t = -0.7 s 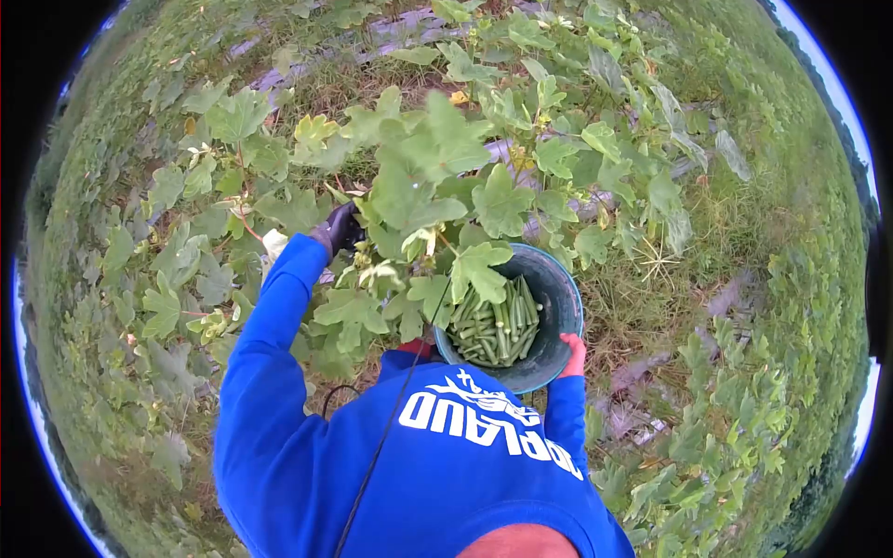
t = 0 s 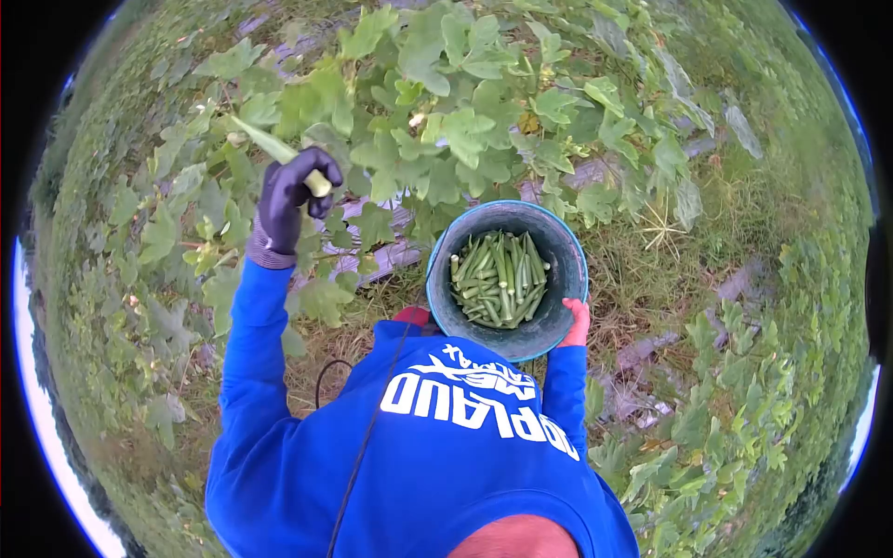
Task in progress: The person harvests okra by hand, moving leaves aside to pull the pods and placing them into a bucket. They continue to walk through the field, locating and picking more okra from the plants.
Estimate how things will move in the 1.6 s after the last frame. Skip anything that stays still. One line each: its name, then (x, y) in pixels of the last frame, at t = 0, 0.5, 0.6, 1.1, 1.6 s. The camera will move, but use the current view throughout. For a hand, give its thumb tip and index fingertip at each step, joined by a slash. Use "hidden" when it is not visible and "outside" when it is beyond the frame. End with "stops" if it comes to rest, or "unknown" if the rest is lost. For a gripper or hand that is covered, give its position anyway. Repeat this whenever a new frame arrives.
green okra pod: (283, 153) (307, 102) (310, 97) hidden hidden
left hand: (318, 158)/(339, 190) (346, 62)/(359, 76) (375, 50)/(378, 58) (406, 57)/(404, 58) (419, 57)/(420, 72)

